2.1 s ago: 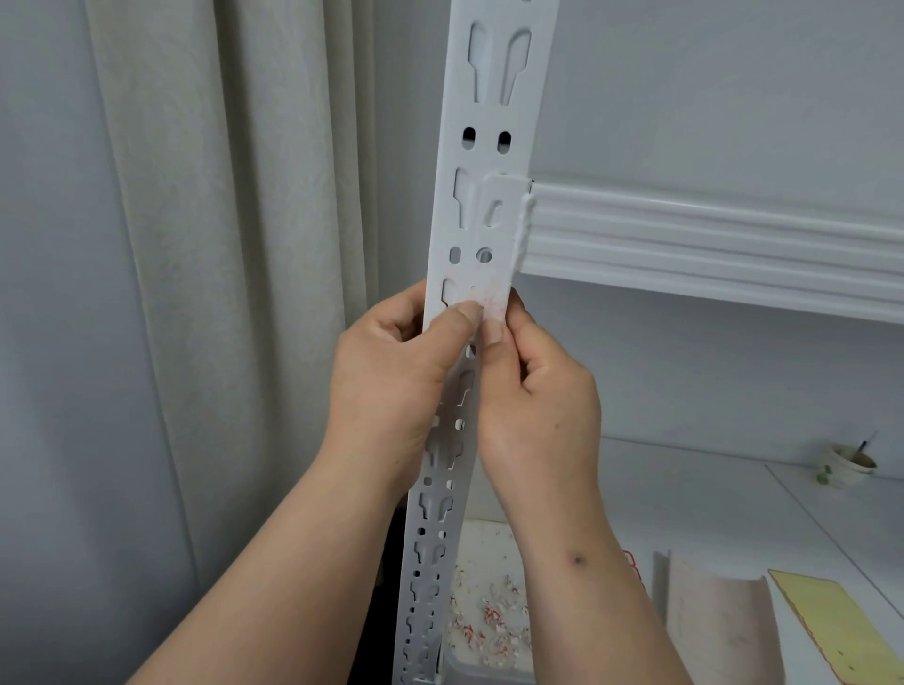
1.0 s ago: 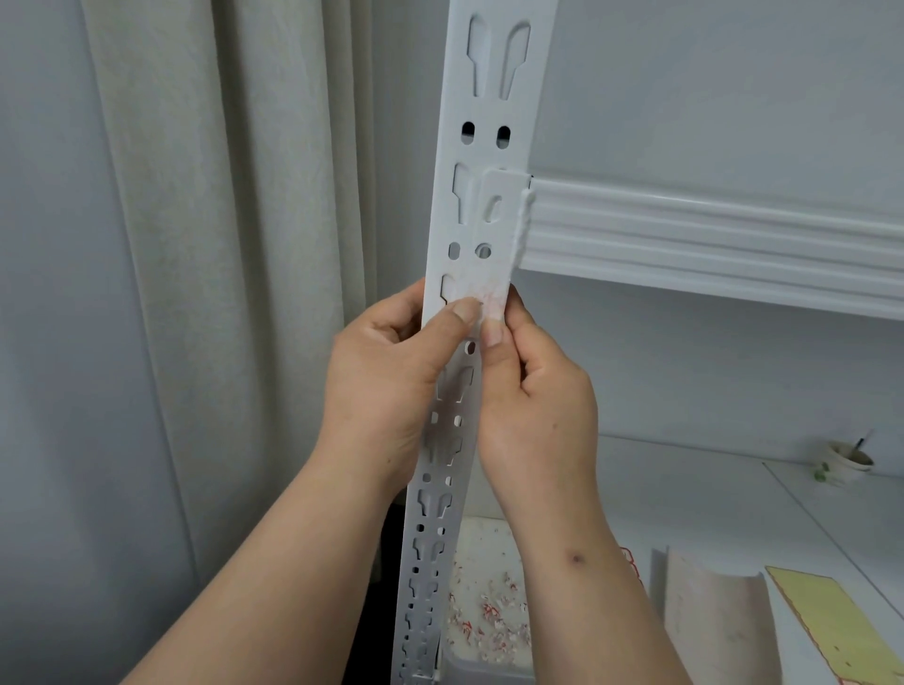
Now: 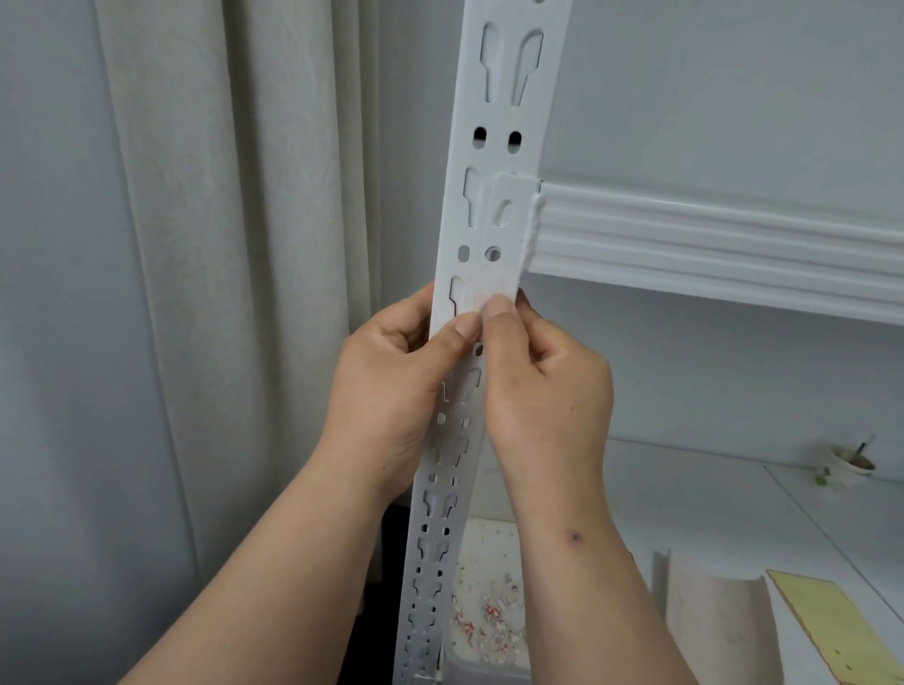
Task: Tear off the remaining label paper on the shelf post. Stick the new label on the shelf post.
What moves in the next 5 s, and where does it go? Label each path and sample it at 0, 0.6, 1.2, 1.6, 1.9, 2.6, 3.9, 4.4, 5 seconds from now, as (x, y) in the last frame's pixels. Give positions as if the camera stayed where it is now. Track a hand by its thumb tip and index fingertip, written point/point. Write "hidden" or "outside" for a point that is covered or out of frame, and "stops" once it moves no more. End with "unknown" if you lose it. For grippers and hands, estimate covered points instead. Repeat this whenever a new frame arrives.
left hand: (472, 320)/(479, 284) (470, 323)/(479, 285) (410, 434)/(434, 437) (488, 515)/(509, 568) (493, 561)/(526, 557) (524, 597)/(553, 597) (497, 614)/(517, 634) (500, 609)/(518, 596) (568, 579)/(578, 564)
right hand: (500, 299)/(470, 335) (497, 313)/(467, 338) (534, 462)/(511, 452) (520, 526)/(501, 548) (551, 581)/(527, 577) (554, 617)/(531, 602) (502, 613)/(517, 647) (534, 610)/(511, 602) (654, 640)/(642, 605)

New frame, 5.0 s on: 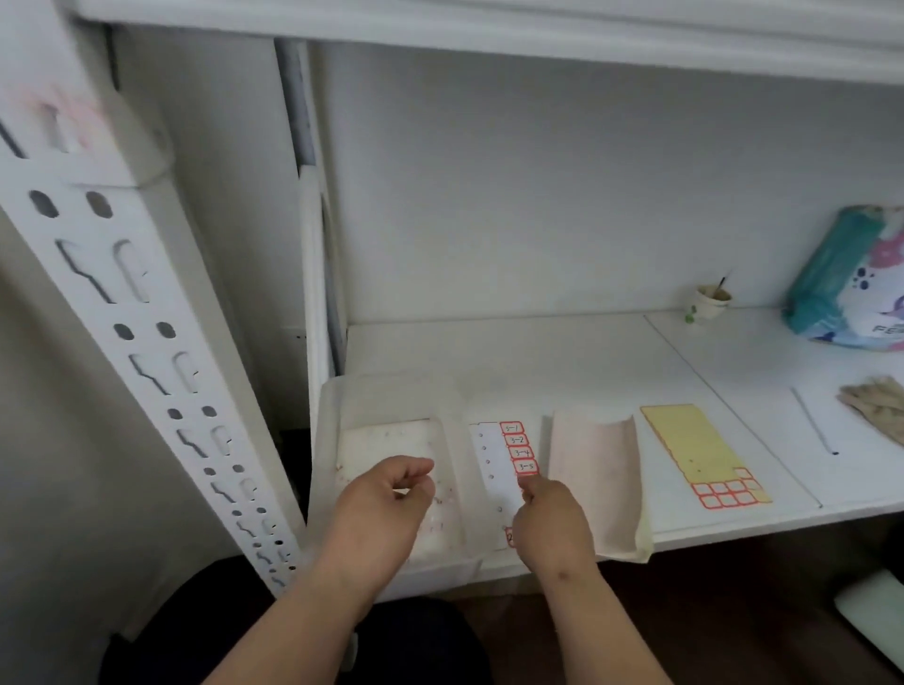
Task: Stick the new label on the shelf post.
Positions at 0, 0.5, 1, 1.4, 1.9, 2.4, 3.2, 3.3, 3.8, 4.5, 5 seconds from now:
white sheet of red-bordered labels: (506, 469) (513, 483) (522, 451) (419, 452) (394, 453) (376, 428) (378, 435) (377, 439) (398, 487) (408, 425) (431, 441)
red-bordered label marked 2-16: (511, 538) (494, 519) (476, 499) (461, 481) (436, 475) (421, 476) (455, 480) (457, 478) (447, 464) (414, 477) (411, 460)
left hand: (426, 474)/(436, 456) (436, 486)/(447, 475) (425, 493)/(435, 482) (415, 448)/(434, 468) (383, 467)/(397, 450) (393, 475)/(410, 454) (382, 479)/(341, 415) (380, 475)/(325, 402) (374, 483)/(412, 466) (407, 466)/(414, 483) (401, 449)/(413, 456)
right hand: (528, 502)/(520, 472) (507, 580)/(487, 549) (531, 489)/(520, 490) (469, 485)/(456, 463) (434, 494)/(443, 465) (405, 482)/(421, 493) (469, 472)/(457, 495) (473, 471)/(462, 492) (472, 452)/(461, 474) (415, 494)/(416, 492) (480, 482)/(494, 471)

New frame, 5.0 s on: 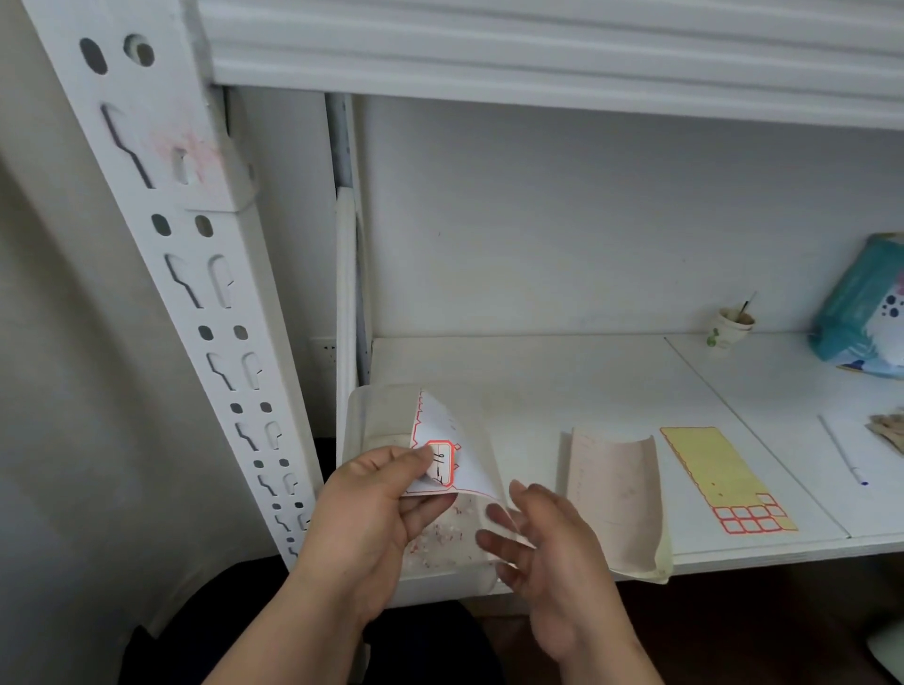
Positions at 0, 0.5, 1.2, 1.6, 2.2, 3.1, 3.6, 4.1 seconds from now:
white sheet of red-bordered labels: (459, 445) (547, 436) (488, 475) stops
red-bordered label marked 2-16: (439, 463) (438, 458) (438, 468) (390, 439) (166, 210) (119, 95) (133, 98) (149, 101)
left hand: (429, 452)/(440, 460) (428, 465)/(437, 465) (422, 465)/(448, 447) (376, 427)/(370, 414) (158, 208)/(120, 176) (117, 87)/(46, 52) (122, 100)/(72, 60) (121, 105)/(99, 87)
right hand: (503, 489)/(515, 480) (594, 458)/(587, 425) (486, 416)/(479, 416) (411, 421)/(394, 419) (204, 198)/(165, 184) (163, 73)/(148, 43) (183, 86)/(137, 42) (186, 86)/(150, 43)

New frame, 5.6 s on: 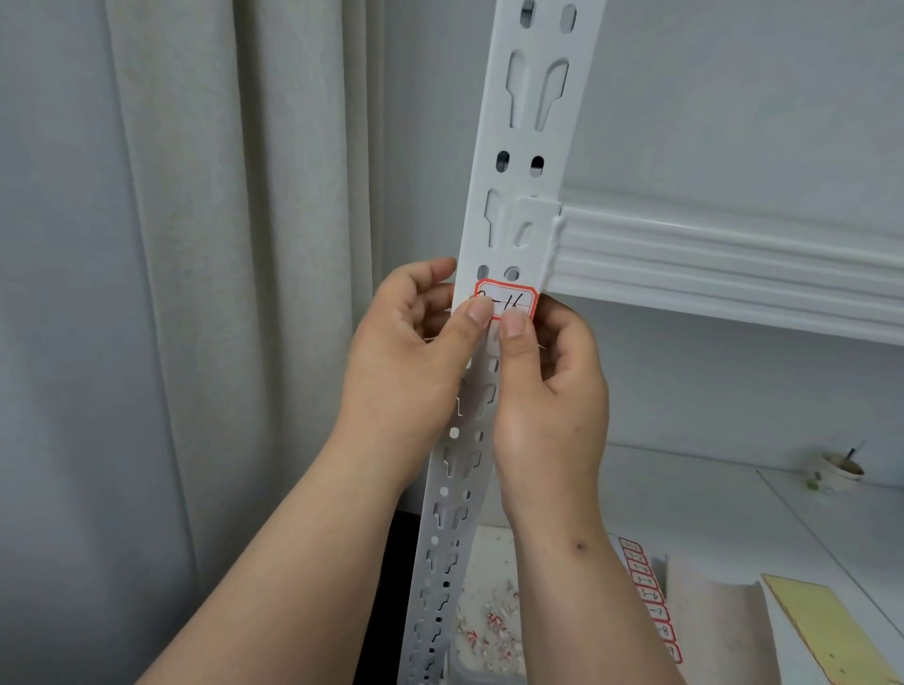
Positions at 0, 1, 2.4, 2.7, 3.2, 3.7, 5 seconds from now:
left hand: (483, 301)/(466, 265) (491, 282)/(483, 287) (475, 305)/(476, 278) (477, 281)/(484, 283) (471, 306)/(476, 278) (464, 306)/(484, 271) (418, 350)/(423, 313)
right hand: (516, 306)/(519, 291) (516, 278)/(516, 293) (513, 310)/(514, 295) (528, 283)/(516, 297) (524, 309)/(515, 298) (535, 318)/(510, 300) (859, 297)/(760, 254)

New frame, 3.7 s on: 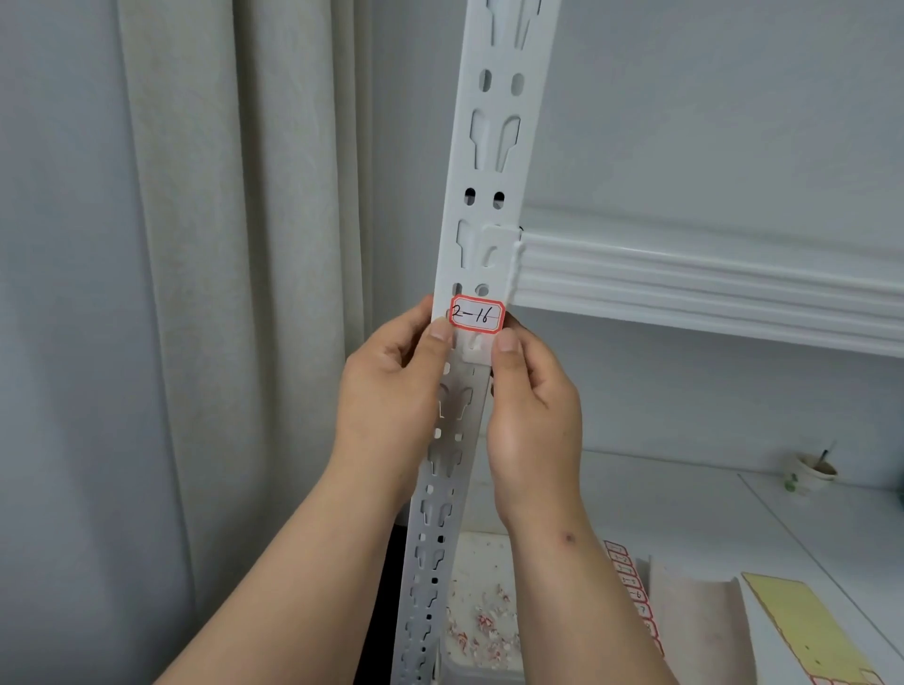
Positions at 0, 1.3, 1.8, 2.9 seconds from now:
left hand: (443, 318)/(459, 287) (403, 357)/(407, 325) (428, 375)/(449, 290) (435, 391)/(457, 321)
right hand: (504, 327)/(484, 312) (737, 304)/(668, 271) (503, 405)/(512, 311) (502, 417)/(499, 330)

